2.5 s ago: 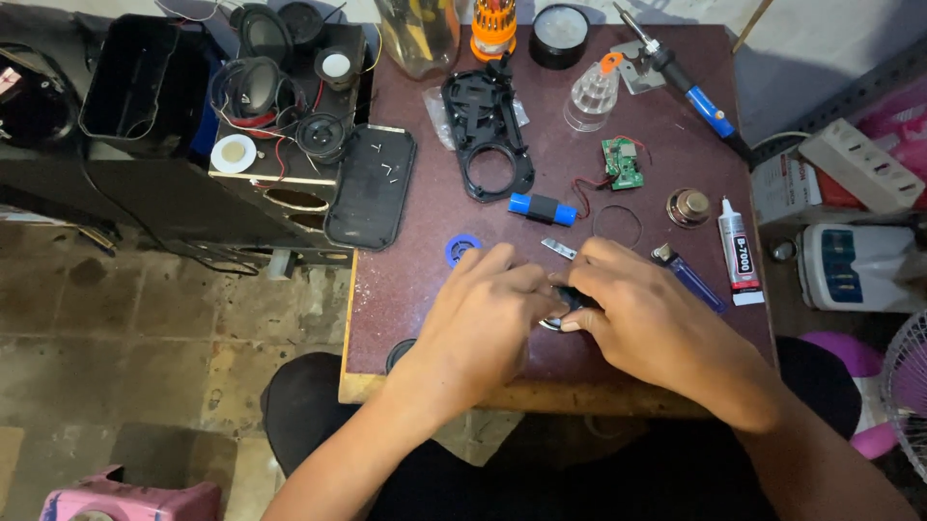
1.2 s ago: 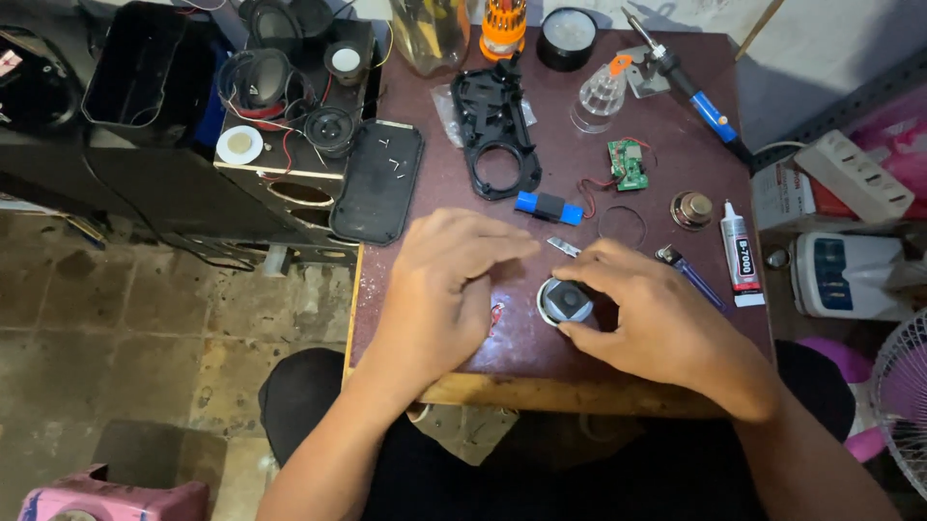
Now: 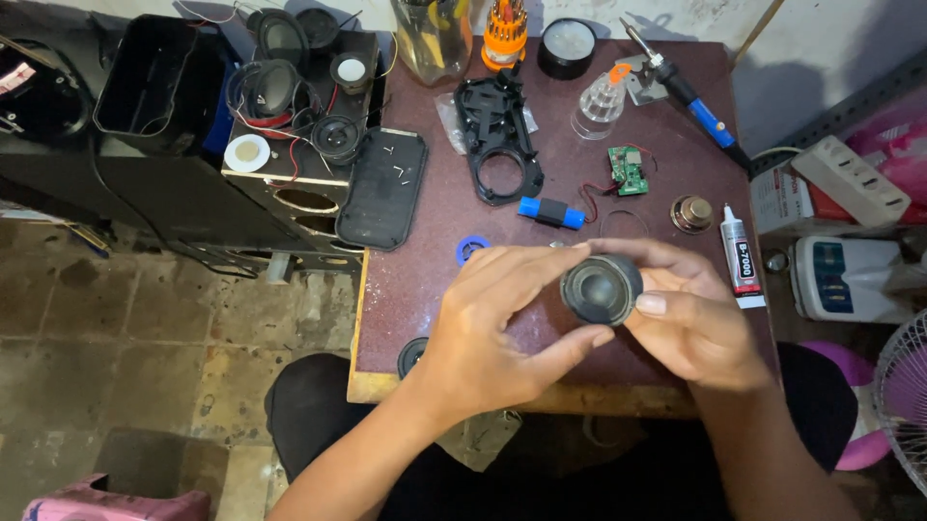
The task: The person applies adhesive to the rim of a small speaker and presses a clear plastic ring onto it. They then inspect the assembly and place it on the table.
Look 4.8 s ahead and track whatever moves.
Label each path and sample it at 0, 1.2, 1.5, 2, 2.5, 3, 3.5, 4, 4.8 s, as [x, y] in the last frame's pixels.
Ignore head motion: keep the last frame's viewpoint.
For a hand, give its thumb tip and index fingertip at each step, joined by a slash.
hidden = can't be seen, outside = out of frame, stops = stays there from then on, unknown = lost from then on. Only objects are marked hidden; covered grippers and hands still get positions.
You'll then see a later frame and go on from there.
small silver-framed speaker: [600, 289] [626, 319] [621, 317] [620, 315] [617, 307] [602, 281] [595, 242] [415, 278] [386, 295]
left hand: [605, 332]/[586, 252] [585, 319]/[594, 289] [582, 310]/[590, 294] [583, 309]/[585, 288] [578, 301]/[584, 276] [409, 216]/[430, 187] [468, 285]/[475, 231] [295, 167]/[289, 145] [288, 173]/[270, 136]
right hand: [642, 305]/[597, 248] [671, 320]/[590, 272] [664, 316]/[583, 274] [663, 317]/[588, 273] [658, 311]/[584, 277] [650, 291]/[596, 244] [650, 231]/[581, 206] [433, 299]/[407, 244] [390, 324]/[372, 269]

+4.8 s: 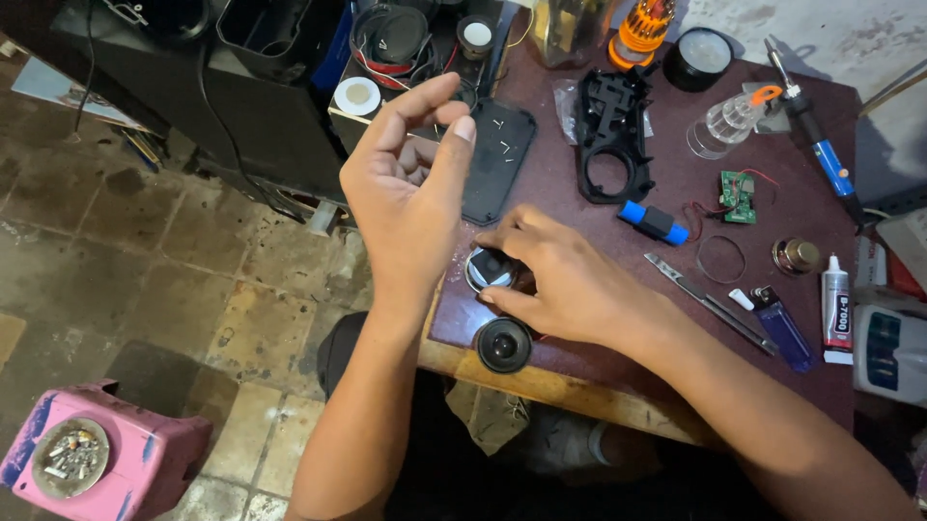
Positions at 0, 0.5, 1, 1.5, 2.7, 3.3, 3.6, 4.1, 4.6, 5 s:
small silver-framed speaker: [491, 268] [490, 266] [496, 259] [640, 231] [483, 277] [483, 277] [483, 277] [483, 277] [492, 272] [488, 268]
small black speaker with red wires: [503, 344] [503, 344] [503, 344] [503, 344] [503, 344] [516, 306] [497, 256] [565, 213] [666, 256] [642, 198]
left hand: [460, 121]/[451, 78] [462, 123]/[450, 80] [461, 121]/[451, 82] [643, 290]/[629, 183] [426, 173]/[425, 70] [415, 168]/[413, 69] [410, 164]/[408, 67] [450, 141]/[449, 80] [510, 295]/[492, 235] [499, 289]/[481, 238]
right hand: [485, 297]/[475, 239] [478, 292]/[478, 242] [488, 283]/[488, 236] [682, 211]/[616, 206] [498, 287]/[507, 250] [505, 339]/[503, 274] [488, 284]/[487, 218] [558, 254]/[552, 181] [649, 292]/[661, 226] [623, 230]/[640, 170]

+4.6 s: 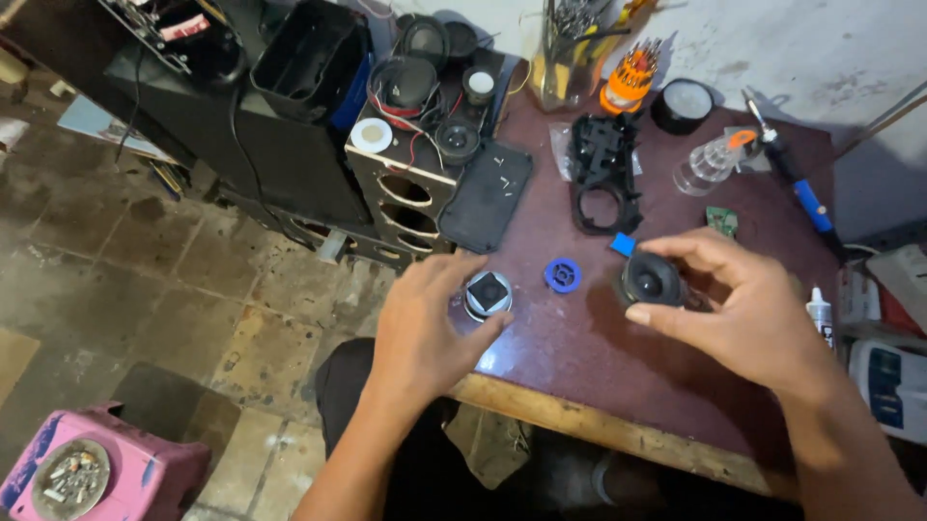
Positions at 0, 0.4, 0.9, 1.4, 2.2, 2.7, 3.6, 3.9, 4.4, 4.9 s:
small black speaker with red wires: [650, 282] [627, 229] [589, 221] [620, 326] [617, 335] stops
left hand: [505, 317]/[489, 261] [496, 312]/[480, 264] [492, 321]/[478, 267] [494, 314]/[485, 263] [496, 314]/[482, 266] [494, 311]/[483, 264] [490, 309]/[479, 267] [494, 308]/[485, 261] [507, 314]/[501, 301] [513, 314]/[499, 304]
right hand: [636, 316]/[645, 255] [611, 258]/[624, 204] [581, 253]/[592, 190] [615, 362]/[613, 295] [614, 369]/[609, 304] [618, 372]/[608, 303] [647, 358]/[656, 303] [658, 359]/[668, 306] [696, 351]/[703, 305] [677, 342]/[685, 300]

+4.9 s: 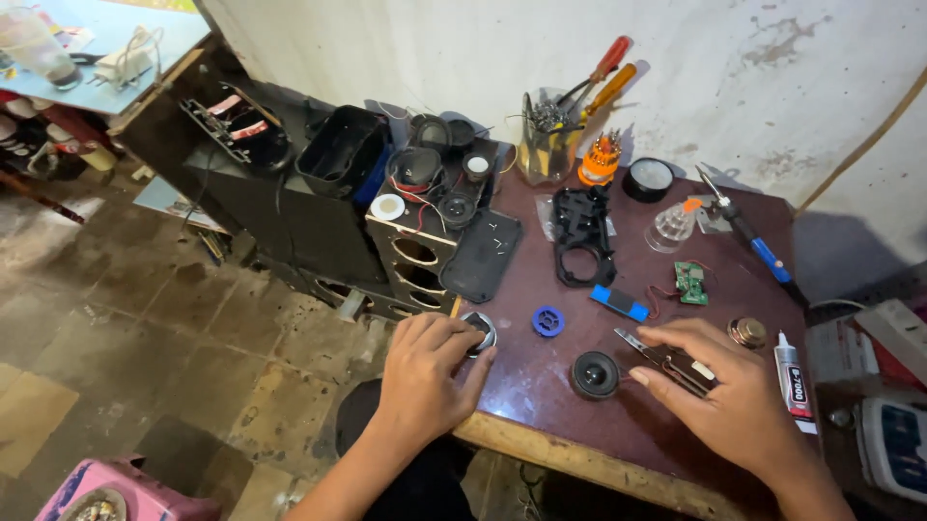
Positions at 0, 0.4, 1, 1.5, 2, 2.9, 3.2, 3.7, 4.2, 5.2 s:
small silver-framed speaker: [478, 333] [478, 338] hidden hidden hidden [490, 323] [482, 332] [491, 322] [564, 325] [598, 365]
left hand: [495, 350]/[483, 341] [488, 353]/[479, 339] [514, 306]/[517, 273] [571, 303]/[560, 232] [572, 302]/[557, 230] [524, 313]/[521, 278] [492, 350]/[480, 304] [504, 341]/[480, 279] [543, 334]/[564, 291] [569, 361]/[611, 337]
right hand: [638, 376]/[640, 338] [602, 406]/[604, 351] [640, 419]/[659, 367] [725, 393]/[746, 356] [698, 358]/[713, 328] [792, 352]/[802, 332] [864, 349]/[857, 348] [854, 350]/[842, 350] [855, 352]/[841, 352] [628, 382]/[629, 350]

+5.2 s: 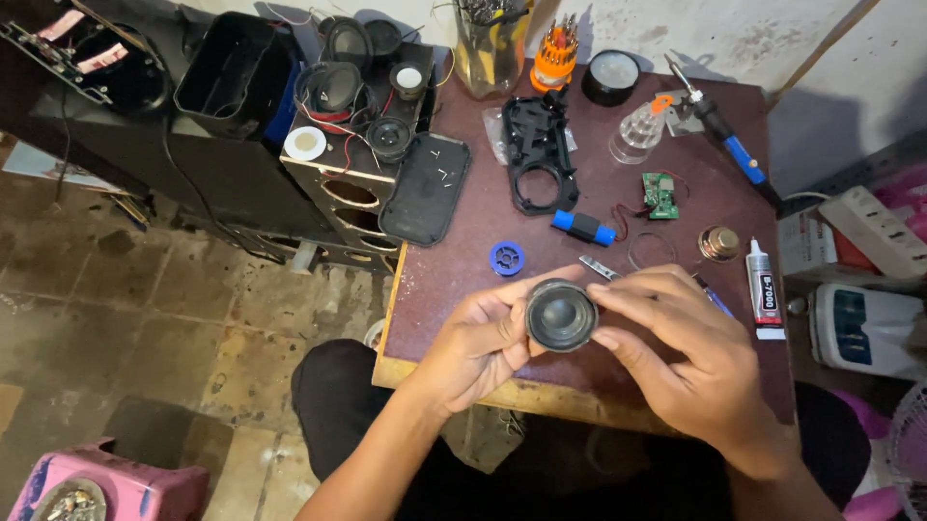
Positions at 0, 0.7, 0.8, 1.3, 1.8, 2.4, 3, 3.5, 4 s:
small silver-framed speaker: [561, 316] [558, 320] [559, 319] [562, 322] [564, 327] [566, 326] [550, 315] [473, 306] [416, 303]
left hand: [528, 314]/[576, 275] [522, 321]/[580, 281] [524, 323]/[575, 281] [527, 323]/[578, 285] [530, 326]/[579, 285] [536, 331]/[575, 280] [551, 341]/[504, 255] [481, 335]/[425, 239] [429, 330]/[383, 233]
right hand: [596, 331]/[595, 294] [589, 336]/[599, 297] [591, 332]/[601, 306] [614, 313]/[602, 295] [603, 315]/[596, 312] [604, 316]/[597, 311] [622, 312]/[611, 278] [637, 312]/[618, 281] [634, 313]/[620, 278]

